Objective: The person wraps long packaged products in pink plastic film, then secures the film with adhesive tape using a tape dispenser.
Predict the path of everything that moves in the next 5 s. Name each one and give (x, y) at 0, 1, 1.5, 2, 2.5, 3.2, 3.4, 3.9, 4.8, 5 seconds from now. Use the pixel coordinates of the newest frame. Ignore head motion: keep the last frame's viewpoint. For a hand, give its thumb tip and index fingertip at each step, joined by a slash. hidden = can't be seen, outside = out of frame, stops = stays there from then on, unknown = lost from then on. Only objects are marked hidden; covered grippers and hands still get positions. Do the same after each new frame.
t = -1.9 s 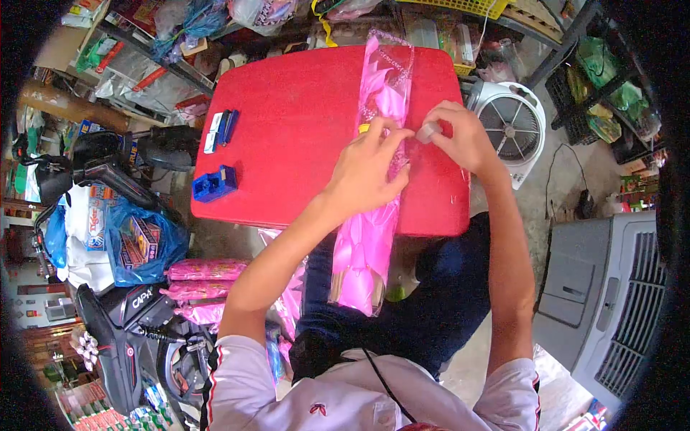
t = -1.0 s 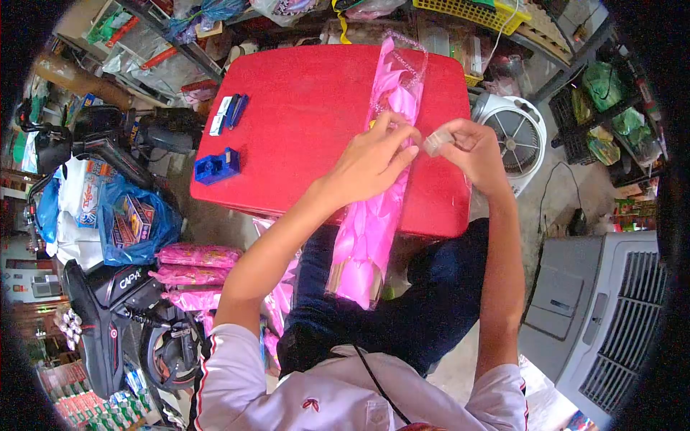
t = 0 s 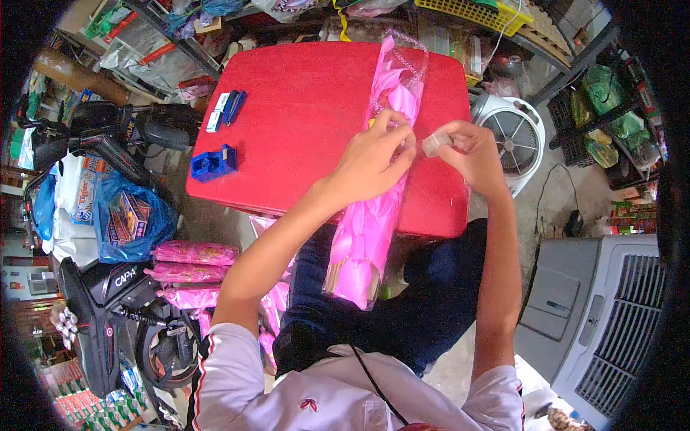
roll of clear tape: (437, 142) (440, 145) (441, 144) (457, 151) (482, 160) (470, 173) (476, 176) (479, 176) (453, 159) (458, 161)
right hand: (438, 152)/(433, 141) (439, 152)/(434, 141) (442, 153)/(438, 143) (455, 157)/(456, 148) (483, 168)/(478, 152) (450, 173)/(452, 180) (456, 171)/(459, 181) (458, 169)/(460, 178) (431, 148)/(430, 155) (437, 151)/(436, 159)

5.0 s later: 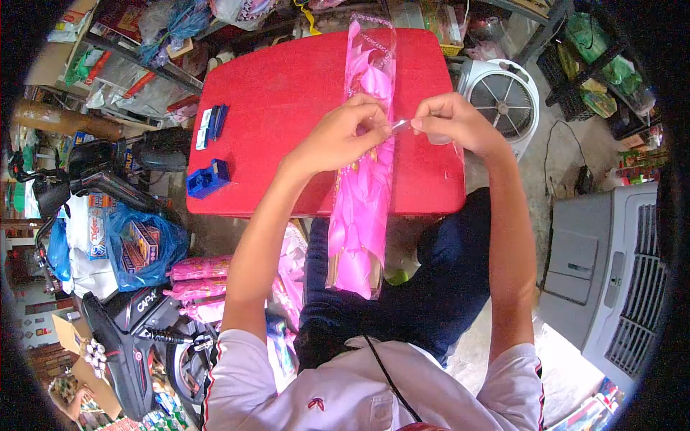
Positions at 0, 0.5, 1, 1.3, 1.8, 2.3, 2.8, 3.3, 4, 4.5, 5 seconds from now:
left hand: (385, 135)/(380, 133) (393, 134)/(381, 132) (392, 132)/(380, 128) (389, 133)/(379, 129) (393, 135)/(379, 130) (400, 125)/(382, 123) (390, 113)/(376, 115) (400, 114)/(378, 115) (397, 117)/(382, 114) (379, 127)/(358, 122) (382, 126)/(355, 132)
right hand: (415, 125)/(417, 134) (424, 141)/(433, 149) (415, 141)/(439, 152) (412, 140)/(435, 149) (410, 141)/(434, 146) (412, 135)/(435, 145) (398, 132)/(419, 141) (394, 140)/(419, 142) (395, 140)/(418, 140) (392, 146)/(418, 145) (394, 149)/(419, 145)

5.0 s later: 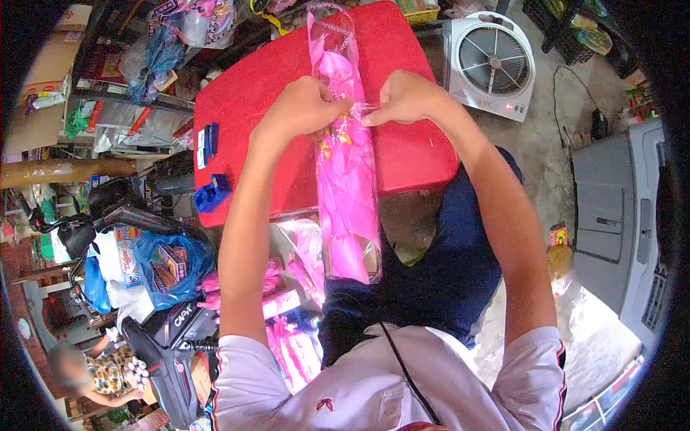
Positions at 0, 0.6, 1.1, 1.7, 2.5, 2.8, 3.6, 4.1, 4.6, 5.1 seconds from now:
long package wrapped in pink film: (344, 136) (345, 139) (345, 140) (345, 138) (345, 135) (346, 134) (350, 140) (347, 139) (324, 160) (312, 176)
roll of clear tape: hidden hidden hidden hidden (403, 117) (406, 115) (415, 116) (418, 118) (391, 145) (375, 157)
left hand: (349, 107)/(325, 120) (351, 112)/(325, 116) (350, 113)/(325, 114) (352, 111)/(322, 103) (339, 101)/(315, 99) (336, 103)/(302, 110) (372, 153)/(305, 112) (372, 165)/(303, 113) (335, 188)/(288, 142) (319, 204)/(284, 160)
right hand: (370, 127)/(396, 117) (374, 131)/(396, 119) (368, 122)/(400, 120) (364, 115)/(398, 122) (363, 116)/(394, 120) (363, 115)/(395, 121) (373, 114)/(401, 120) (377, 113)/(407, 122) (355, 142)/(369, 150) (341, 154)/(362, 162)

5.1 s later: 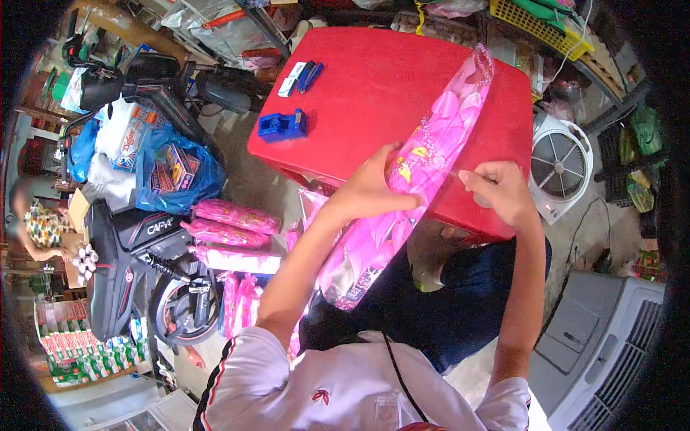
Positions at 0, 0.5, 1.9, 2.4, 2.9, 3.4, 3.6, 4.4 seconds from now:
long package wrapped in pink film: (418, 175) (421, 174) (417, 156) (439, 157) (445, 157) (416, 154) (426, 159) (392, 156)
roll of clear tape: (485, 194) (487, 189) (492, 184) (491, 181) (490, 190) (485, 192) (486, 193) (491, 189)
left hand: (416, 202)/(394, 143) (417, 205)/(408, 157) (366, 203)/(425, 186) (370, 203)/(448, 196) (382, 211)/(451, 205) (351, 193)/(399, 187) (370, 187)/(413, 187) (364, 185)/(389, 185)
right hand: (462, 175)/(470, 191) (464, 178)/(471, 194) (469, 182)/(469, 184) (471, 180)/(466, 174) (473, 191)/(461, 183) (468, 186)/(455, 183) (467, 189)/(454, 183) (463, 191)/(457, 179)

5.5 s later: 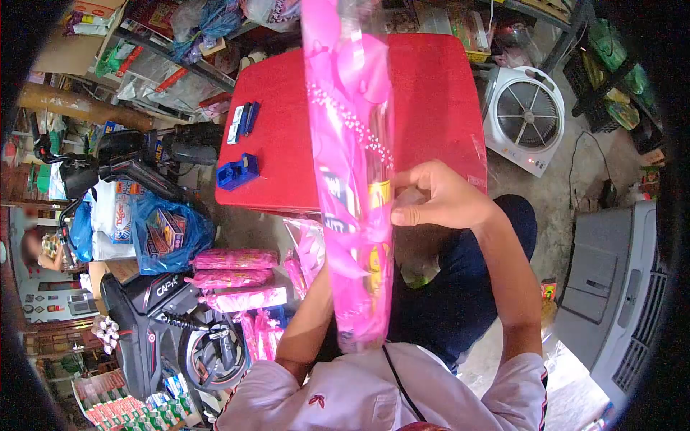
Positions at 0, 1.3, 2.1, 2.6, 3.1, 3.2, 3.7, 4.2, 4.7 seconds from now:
long package wrapped in pink film: (354, 178) (340, 203) (321, 199) (318, 200) (324, 203) (325, 202) (333, 196) (323, 168) (204, 191)
roll of clear tape: (411, 198) (388, 218) (406, 204) (409, 204) (408, 206) (411, 203) (423, 190) (410, 166) (259, 150)
left hand: (356, 218)/(375, 203) (310, 238)/(343, 232) (338, 236)/(330, 223) (328, 236)/(322, 217) (314, 240)/(327, 212) (312, 239)/(330, 210) (308, 226)/(338, 194) (300, 197)/(321, 177) (192, 189)/(209, 183)
right hand: (389, 216)/(373, 200) (362, 238)/(360, 228) (377, 218)/(384, 219) (384, 216)/(390, 208) (377, 218)/(384, 216) (379, 215)/(387, 213) (392, 201)/(395, 201) (378, 178)/(381, 177) (240, 166)/(251, 165)

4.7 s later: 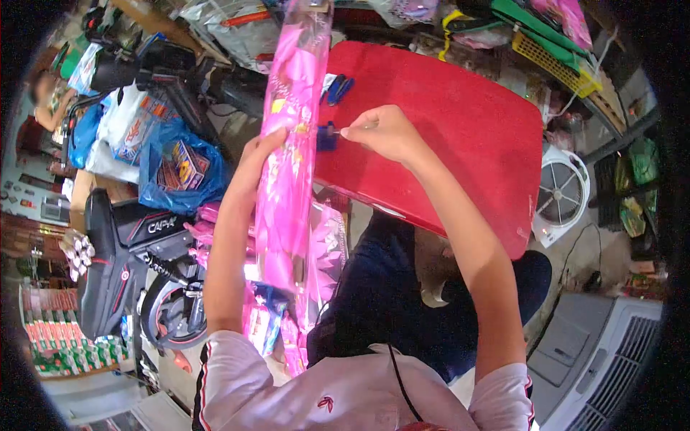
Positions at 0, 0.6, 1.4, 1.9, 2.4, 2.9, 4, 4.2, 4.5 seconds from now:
long package wrapped in pink film: (289, 140) (281, 142) (284, 140) (283, 138) (284, 138) (277, 135) (256, 129) (250, 128) (279, 130)
roll of clear tape: (370, 127) (363, 134) (361, 138) (361, 135) (359, 137) (360, 136) (368, 139) (401, 139) (449, 147)
left hand: (282, 132)/(294, 134) (290, 120)/(286, 125) (297, 124)/(286, 124) (298, 118)/(288, 123) (300, 123)/(288, 121) (292, 121)/(280, 119) (270, 117)/(248, 114) (267, 115)/(249, 111) (297, 127)/(277, 115)
right hand: (344, 134)/(352, 137) (340, 128)/(347, 131) (339, 134)/(347, 133) (341, 130)/(351, 134) (338, 133)/(348, 133) (339, 131)/(349, 135) (347, 134)/(365, 142) (382, 127)/(396, 139) (433, 139)/(445, 144)

